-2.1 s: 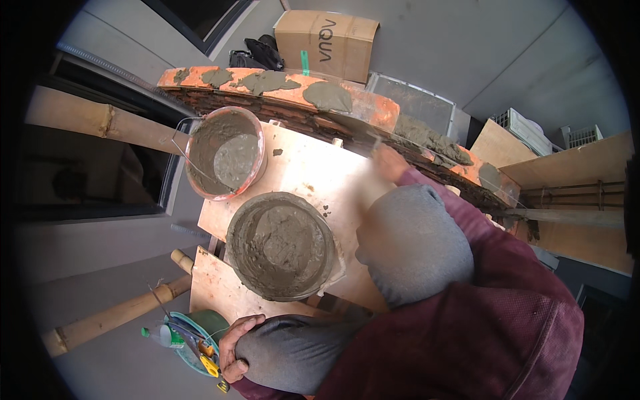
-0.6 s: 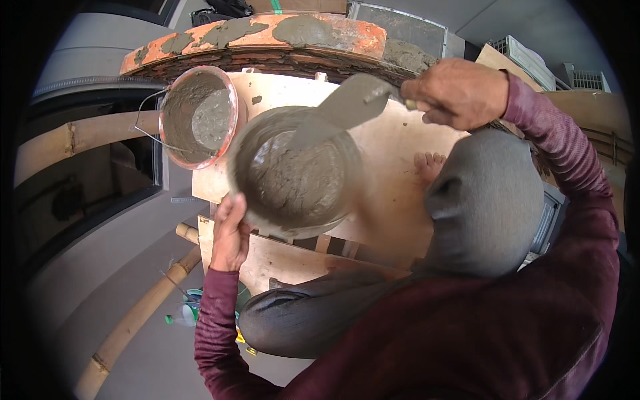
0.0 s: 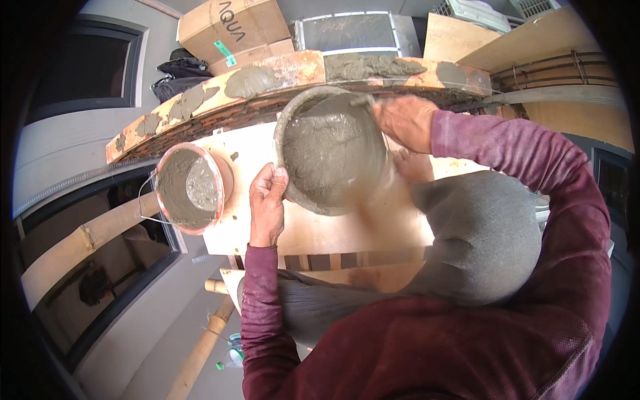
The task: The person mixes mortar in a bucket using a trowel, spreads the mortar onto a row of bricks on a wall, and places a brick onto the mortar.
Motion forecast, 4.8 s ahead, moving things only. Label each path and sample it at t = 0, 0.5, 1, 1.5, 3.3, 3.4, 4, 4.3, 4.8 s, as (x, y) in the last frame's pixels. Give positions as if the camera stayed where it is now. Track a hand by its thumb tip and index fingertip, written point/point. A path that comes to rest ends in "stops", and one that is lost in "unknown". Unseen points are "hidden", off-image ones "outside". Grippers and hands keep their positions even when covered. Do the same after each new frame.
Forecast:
metal trowel with wooden handle: (352, 106) (346, 152) (348, 162) (440, 67) (386, 123) (386, 128) (353, 170) (388, 134) (473, 74)
grey mortar-coated bucket: (331, 150) (328, 149) (328, 149) (299, 161) (337, 147) (337, 148) (351, 147) (326, 150) (297, 162)
left hand: (283, 168)/(290, 174) (286, 171)/(295, 171) (272, 183)/(275, 182) (233, 194)/(238, 184) (290, 164)/(293, 184) (291, 164)/(294, 186) (289, 177)/(292, 189) (252, 179)/(259, 170) (232, 196)/(237, 185)
right hand: (397, 127)/(388, 111) (389, 174)/(389, 173) (401, 181)/(391, 177) (476, 103)/(464, 89) (424, 139)/(426, 130) (424, 144)/(424, 134) (390, 191)/(383, 180) (427, 169)/(415, 157) (500, 102)/(497, 94)

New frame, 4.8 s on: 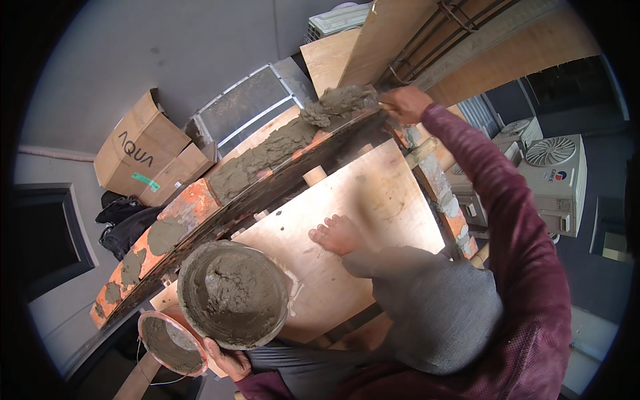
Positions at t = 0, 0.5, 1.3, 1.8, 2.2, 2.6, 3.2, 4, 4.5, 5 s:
metal trowel with wooden handle: (352, 102) (340, 108) (250, 256) (265, 283) (280, 267) (280, 279) (247, 241) (376, 96) (379, 135) (385, 162)
grey mortar-coated bucket: (235, 294) (235, 291) (245, 284) (246, 286) (257, 286) (258, 285) (224, 287) (193, 293) (196, 291) (233, 284)
left hand: (204, 341)/(204, 327) (206, 339)/(204, 325) (224, 318)/(234, 315) (226, 322)/(237, 322) (240, 324)/(251, 332) (240, 326)/(251, 327) (205, 334)/(202, 320) (191, 338)/(189, 325) (190, 336)/(189, 321) (200, 324)/(206, 317)
right hand: (393, 112)/(386, 105) (369, 121)/(363, 111) (302, 250)/(276, 239) (299, 260)/(280, 254) (323, 263)/(319, 258) (316, 280)/(319, 274) (302, 247)/(301, 245) (386, 115)/(373, 117) (391, 151)/(382, 163) (422, 184)/(424, 183)

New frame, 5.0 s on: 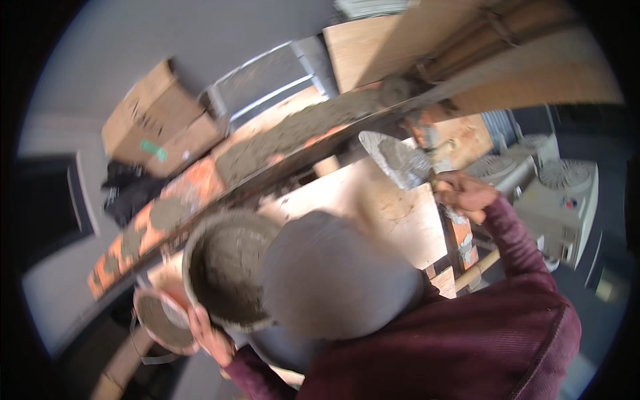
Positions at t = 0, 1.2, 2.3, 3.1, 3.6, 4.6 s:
metal trowel with wooden handle: (402, 164) (266, 263) (395, 97) (413, 143) (404, 120) (350, 183)
grey mortar-coated bucket: (232, 270) (246, 278) (218, 273) (207, 277) (200, 276) (230, 269)
left hand: (195, 308)/(202, 300) (220, 296)/(230, 305) (180, 308)/(185, 296) (180, 316)/(182, 303) (178, 316)/(179, 301) (184, 303)/(188, 295)
right hand: (436, 193)/(438, 191) (298, 252)/(299, 246) (440, 128)/(431, 115) (432, 169)/(435, 165) (418, 142)/(421, 146) (396, 194)/(393, 204)

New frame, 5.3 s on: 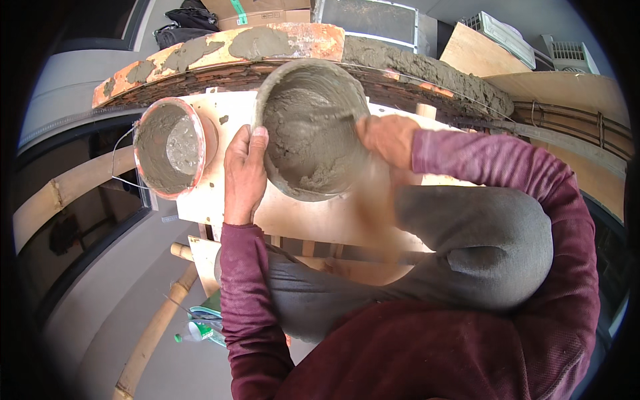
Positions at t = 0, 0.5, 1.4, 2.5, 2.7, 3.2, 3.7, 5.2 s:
metal trowel with wooden handle: (332, 119) (351, 123) (371, 114) (448, 63) (436, 71) (446, 75) (448, 77) (415, 92)
grey mortar-coated bucket: (313, 130) (323, 150) (286, 136) (263, 148) stops
left hand: (265, 127)/(273, 138) (286, 151)/(282, 165) (218, 147)/(229, 137) (202, 170)/(213, 162) (201, 168)/(213, 161) (201, 167)/(213, 160) (197, 166)/(209, 158) (199, 163)/(210, 155)
right hand: (381, 139)/(372, 121) (391, 157)/(385, 144) (427, 148)/(411, 132) (473, 87)/(480, 96) (464, 81)/(476, 97) (476, 88)/(481, 96) (474, 88)/(483, 101) (441, 119)/(444, 114)

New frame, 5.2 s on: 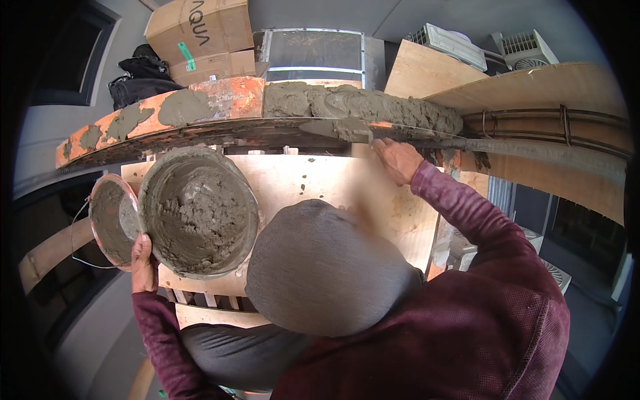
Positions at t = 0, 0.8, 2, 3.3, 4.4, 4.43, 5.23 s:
metal trowel with wooden handle: (347, 131) (395, 117) (397, 82) (430, 138) (251, 157) (251, 158) (265, 211)
grey mortar-coated bucket: (198, 212) (192, 217) (203, 216) (206, 215) (236, 213) (237, 214) (228, 205)
left hand: (144, 236)/(154, 225) (140, 238)/(149, 226) (153, 247)/(161, 233) (163, 260)/(171, 251) (205, 221)/(214, 219) (208, 221)/(215, 221) (190, 227)/(200, 217)
right hand: (379, 156)/(382, 148) (425, 134)/(430, 137) (421, 118)/(420, 109) (455, 159)/(460, 157) (287, 168)/(288, 157) (287, 173)/(290, 162) (313, 222)/(308, 222)

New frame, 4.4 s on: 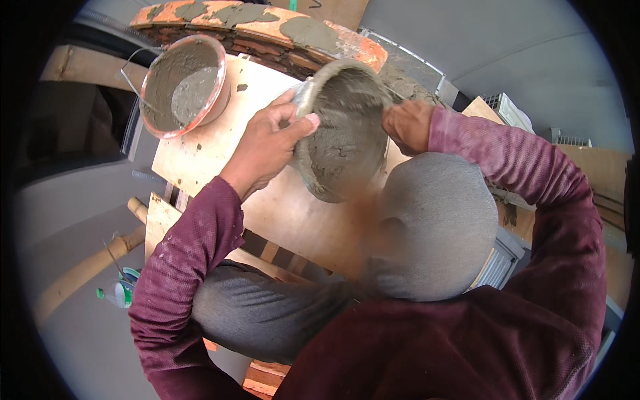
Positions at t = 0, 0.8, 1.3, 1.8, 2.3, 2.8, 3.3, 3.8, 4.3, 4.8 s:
metal trowel with wooden handle: (364, 100) (354, 148) (461, 145) (498, 154) (469, 162) (395, 107) (342, 119) (322, 96) (343, 128) (306, 123)
grey mortar-coated bucket: (340, 130) (331, 122) (286, 123) (279, 127) (279, 128) (313, 116) (316, 122) (317, 126) (319, 115) (291, 114)
left hand: (312, 117)/(308, 127) (294, 110)/(302, 112) (220, 110)/(231, 105) (211, 117)/(222, 112) (216, 113)/(228, 108) (264, 95)/(273, 88) (270, 103)/(278, 100) (274, 109)/(281, 102) (276, 108)/(282, 106) (218, 190)/(230, 181)
right hand: (389, 128)/(394, 122) (394, 177)/(384, 178) (489, 198)/(481, 183) (501, 189)/(502, 184) (476, 188)/(480, 183) (446, 150)/(440, 130) (393, 131)/(370, 105) (372, 131)/(353, 98) (388, 152)/(387, 134) (342, 100)/(329, 88)

